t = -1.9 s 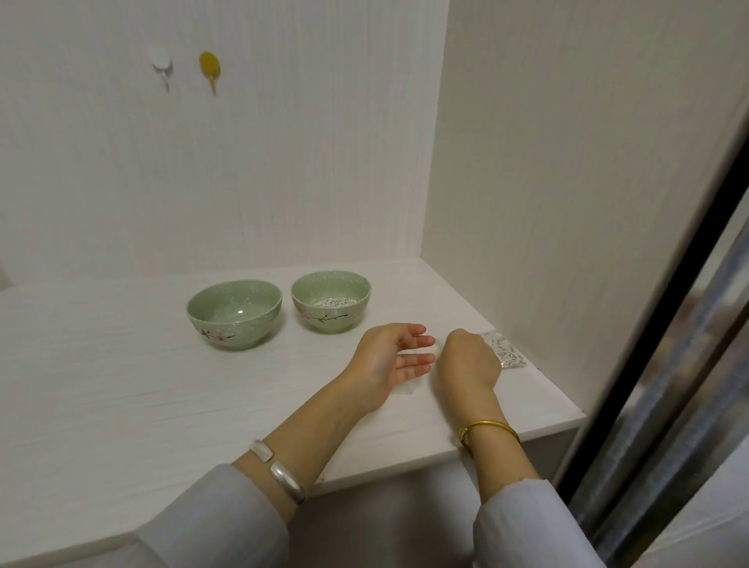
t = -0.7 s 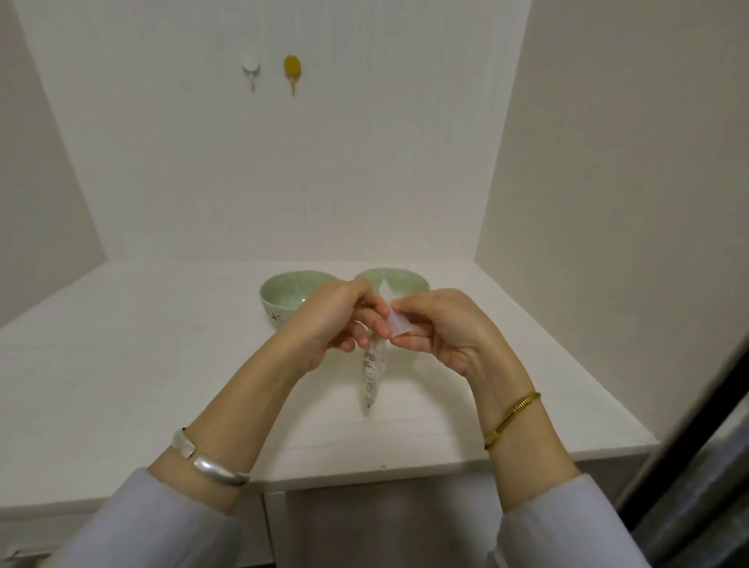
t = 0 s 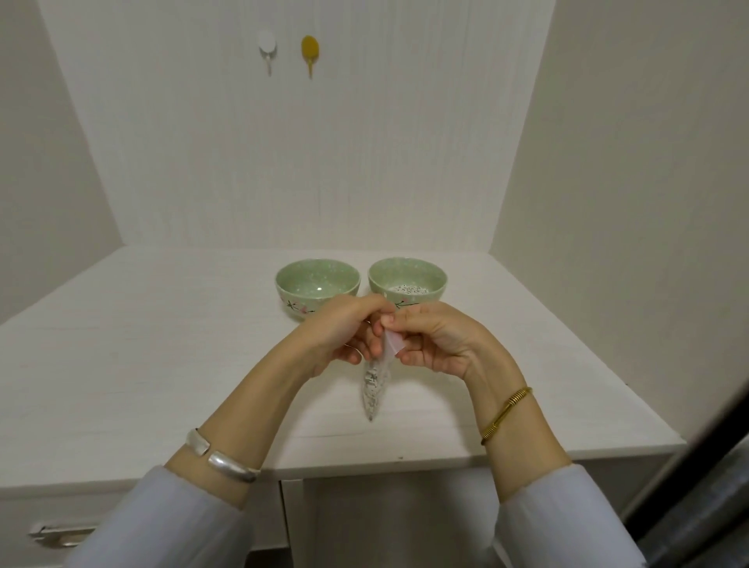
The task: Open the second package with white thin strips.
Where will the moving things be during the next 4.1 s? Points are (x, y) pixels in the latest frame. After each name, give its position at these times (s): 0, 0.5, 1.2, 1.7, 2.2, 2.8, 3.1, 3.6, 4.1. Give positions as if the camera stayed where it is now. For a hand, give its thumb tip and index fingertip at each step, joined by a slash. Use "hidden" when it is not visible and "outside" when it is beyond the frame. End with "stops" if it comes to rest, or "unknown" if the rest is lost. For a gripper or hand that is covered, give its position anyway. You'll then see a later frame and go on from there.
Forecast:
clear plastic zip bag: (378, 369) (382, 368) (377, 365) (391, 355) (394, 354) (407, 313) (409, 310) (399, 311) (406, 307)
left hand: (393, 308)/(383, 331) (396, 304)/(388, 334) (377, 323)/(369, 328) (381, 312)/(376, 323) (370, 308)/(346, 309) (397, 258)/(373, 263) (396, 256)/(380, 277) (295, 300)/(293, 309) (300, 300)/(297, 290)
right hand: (372, 318)/(374, 329) (381, 311)/(385, 329) (377, 317)/(387, 329) (398, 315)/(398, 326) (425, 318)/(437, 322) (413, 306)/(402, 319) (399, 308)/(383, 311) (397, 316)/(384, 313) (407, 316)/(396, 300)

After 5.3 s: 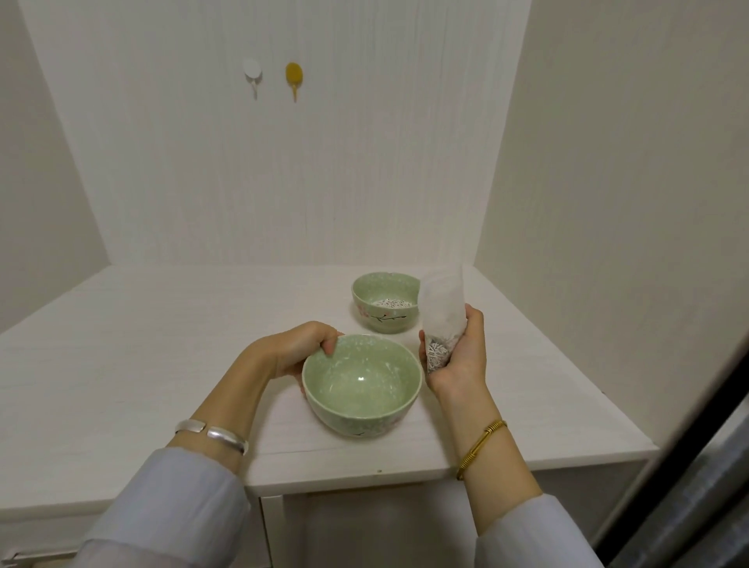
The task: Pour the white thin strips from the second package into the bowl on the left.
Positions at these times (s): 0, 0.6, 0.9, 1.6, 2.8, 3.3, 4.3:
clear plastic zip bag: (442, 319) (422, 319) (407, 319) (397, 333) (391, 344) stops
green ceramic bowl with flower pattern: (363, 385) (358, 368) (352, 361) (349, 368) stops
left hand: (328, 355)/(357, 363) (346, 346)/(388, 346) (348, 347)/(384, 349) (344, 346)/(372, 355) (343, 345)/(354, 354) (345, 344)/(355, 355) (348, 346)/(359, 363)
right hand: (447, 303)/(442, 310) (448, 305)/(469, 326) (435, 297)/(461, 318) (424, 300)/(439, 315) (412, 302)/(424, 315) (410, 302)/(421, 314) (406, 301)/(415, 313)

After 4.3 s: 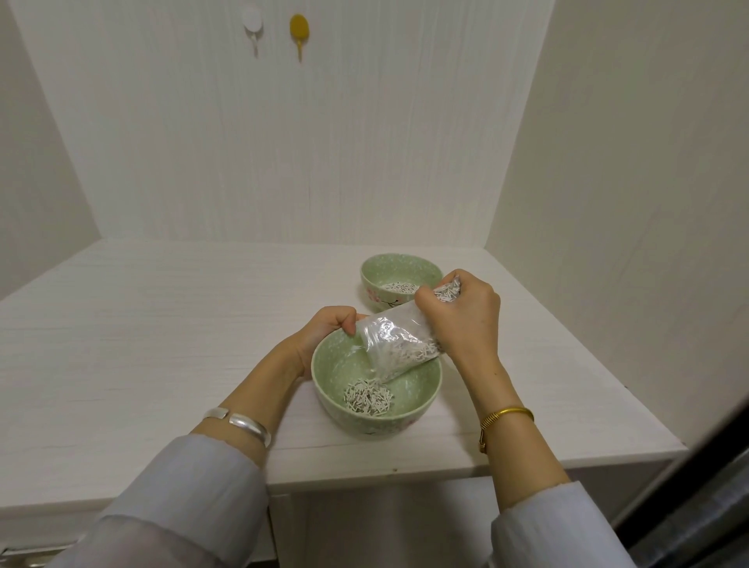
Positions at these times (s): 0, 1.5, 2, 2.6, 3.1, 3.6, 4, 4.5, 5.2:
left hand: (359, 334)/(373, 355) (357, 332)/(377, 347) (359, 337)/(381, 349) (358, 335)/(380, 349) (359, 335)/(390, 345) stops

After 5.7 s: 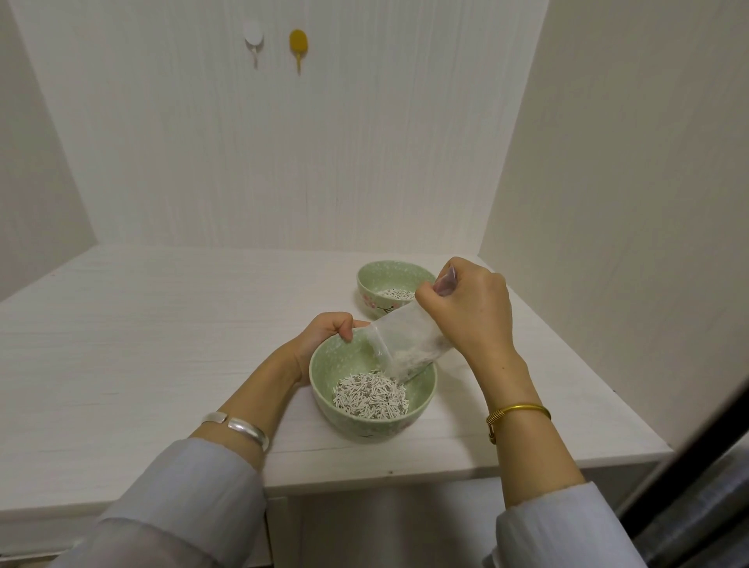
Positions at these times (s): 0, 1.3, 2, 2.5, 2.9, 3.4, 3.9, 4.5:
clear plastic zip bag: (408, 335) (411, 333) (401, 334) (389, 342) (390, 339) (380, 326) (376, 307) (383, 298)
left hand: (355, 344)/(387, 347) (353, 336)/(390, 347) (352, 338)/(380, 353) (352, 336)/(365, 361) (351, 293)/(373, 287) (386, 339)/(384, 330) (375, 312)/(380, 309) (382, 315)/(381, 307)
right hand: (429, 282)/(437, 292) (427, 280)/(435, 287) (415, 276)/(421, 281) (385, 279)/(395, 280) (373, 276)/(392, 277) (350, 256)/(372, 250) (399, 283)/(391, 291) (380, 331)/(373, 313)

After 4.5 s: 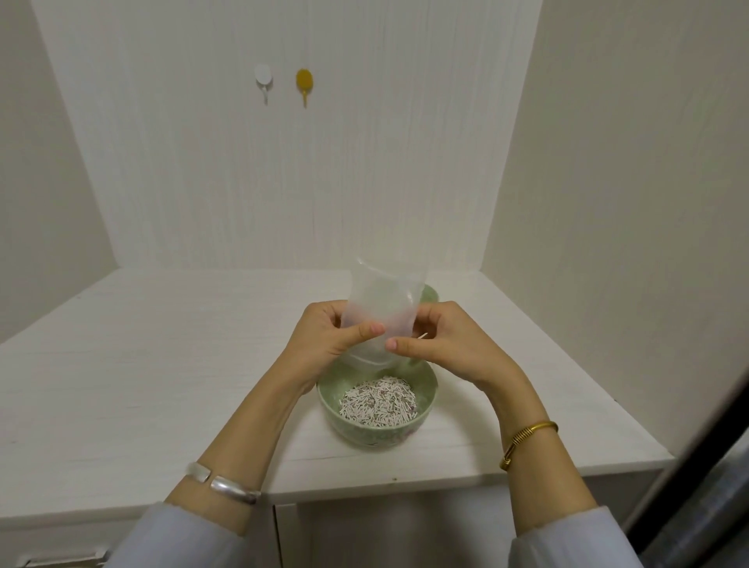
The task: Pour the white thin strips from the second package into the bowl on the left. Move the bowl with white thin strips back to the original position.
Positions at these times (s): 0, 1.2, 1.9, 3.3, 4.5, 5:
clear plastic zip bag: (384, 312) (495, 311) hidden hidden (462, 351) (462, 351)
green ceramic bowl with flower pattern: (377, 398) (377, 398) (383, 393) (322, 321) (316, 310) (316, 310)
left hand: (383, 328)/(383, 321) (344, 343)/(355, 348) (338, 404)/(376, 374) (298, 324)/(310, 314) (320, 295)/(283, 273) (443, 328)/(442, 333)
right hand: (382, 343)/(375, 326) (482, 314)/(479, 324) (441, 327)/(444, 331) (409, 333)/(414, 332) (465, 327)/(462, 326) (467, 370)/(467, 333)

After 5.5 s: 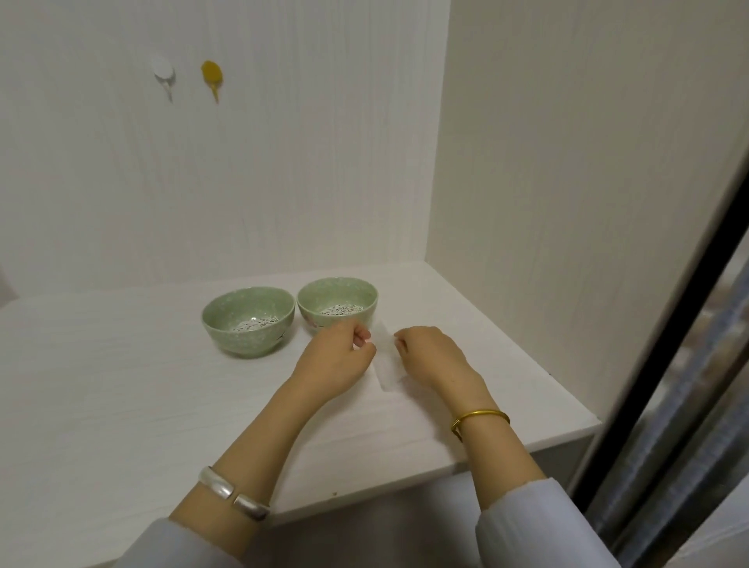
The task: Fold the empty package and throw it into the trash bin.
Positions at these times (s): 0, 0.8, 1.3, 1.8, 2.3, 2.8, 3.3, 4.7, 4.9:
clear plastic zip bag: (392, 354) (350, 324) (336, 318) (352, 320) (423, 372) (572, 473) outside outside outside
left hand: (367, 342)/(370, 334) (345, 301)/(342, 292) (331, 319)/(338, 317) (330, 333)/(350, 319) (384, 354)/(406, 351) (482, 420)/(524, 457) (639, 515)/(677, 514) outside outside
right hand: (412, 344)/(411, 360) (361, 317)/(353, 324) (348, 330)/(338, 321) (383, 330)/(359, 325) (443, 355)/(421, 353) (571, 395)/(531, 406) outside/(736, 546) outside outside

